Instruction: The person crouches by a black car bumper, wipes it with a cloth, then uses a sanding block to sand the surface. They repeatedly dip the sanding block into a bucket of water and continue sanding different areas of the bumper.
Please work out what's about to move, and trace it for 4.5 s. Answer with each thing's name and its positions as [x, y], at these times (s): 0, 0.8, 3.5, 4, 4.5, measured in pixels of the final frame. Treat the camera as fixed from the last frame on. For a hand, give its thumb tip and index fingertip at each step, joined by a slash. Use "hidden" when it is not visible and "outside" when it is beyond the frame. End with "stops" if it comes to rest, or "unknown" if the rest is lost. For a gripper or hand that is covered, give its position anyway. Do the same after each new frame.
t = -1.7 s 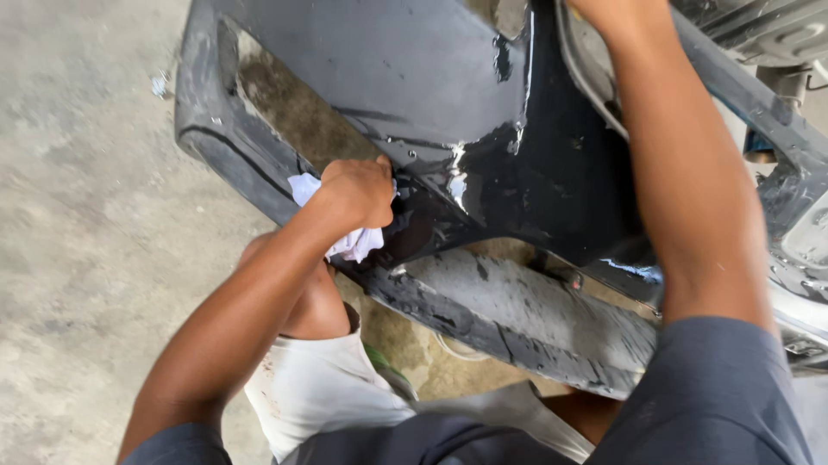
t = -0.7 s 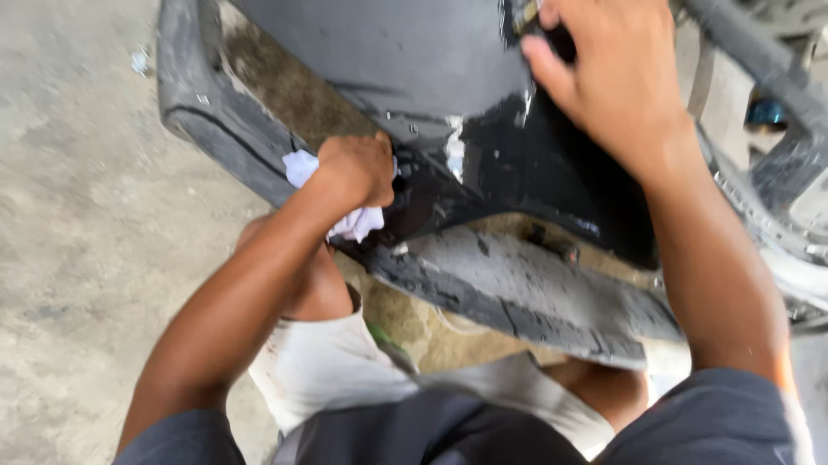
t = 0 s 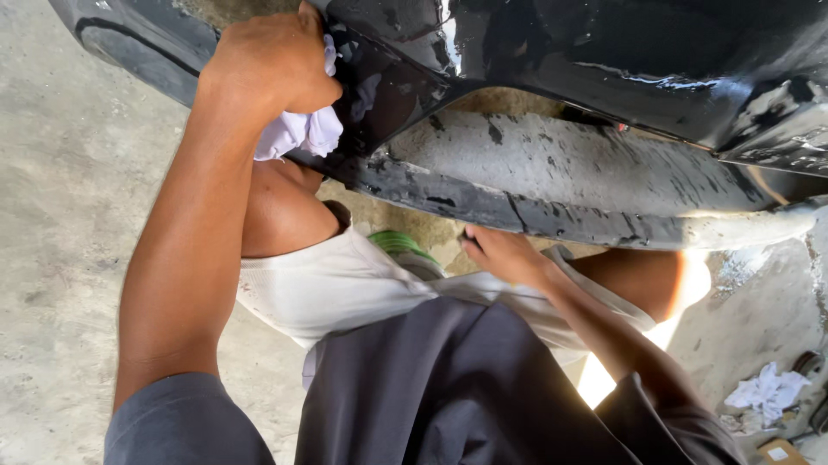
crumpled white cloth: [298, 123] [297, 121] [303, 106] [299, 102] [293, 93]
left hand: [316, 81]/[300, 9] [320, 83]/[300, 32] [331, 66]/[312, 12] [325, 62]/[307, 1] [320, 56]/[299, 3]
right hand: [467, 241]/[477, 233] [485, 163]/[495, 161] unknown

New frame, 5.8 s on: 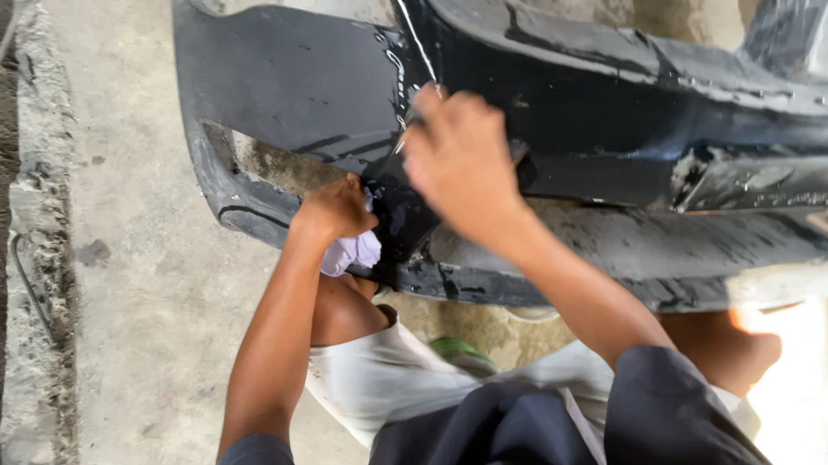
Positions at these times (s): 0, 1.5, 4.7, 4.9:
sanding block with dark sandpaper: [453, 137] [450, 142] [450, 61] [433, 42]
crumpled white cloth: [349, 245] [350, 252] [368, 247] [367, 248]
left hand: [369, 214]/[351, 185] [370, 222]/[350, 190] [384, 213]/[371, 184] [380, 216]/[369, 186]
right hand: [424, 158]/[427, 135] [413, 188]/[407, 165] [457, 97]/[449, 73] [453, 84]/[445, 54]

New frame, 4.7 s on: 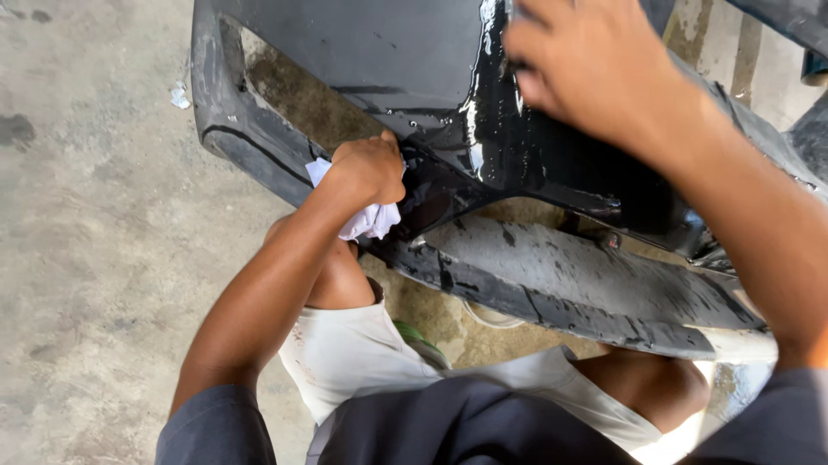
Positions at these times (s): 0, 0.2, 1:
sanding block with dark sandpaper: [530, 49] [518, 22] [579, 86]
right hand: [523, 88]/[524, 60] [520, 74]/[524, 39] [527, 142]/[520, 108]

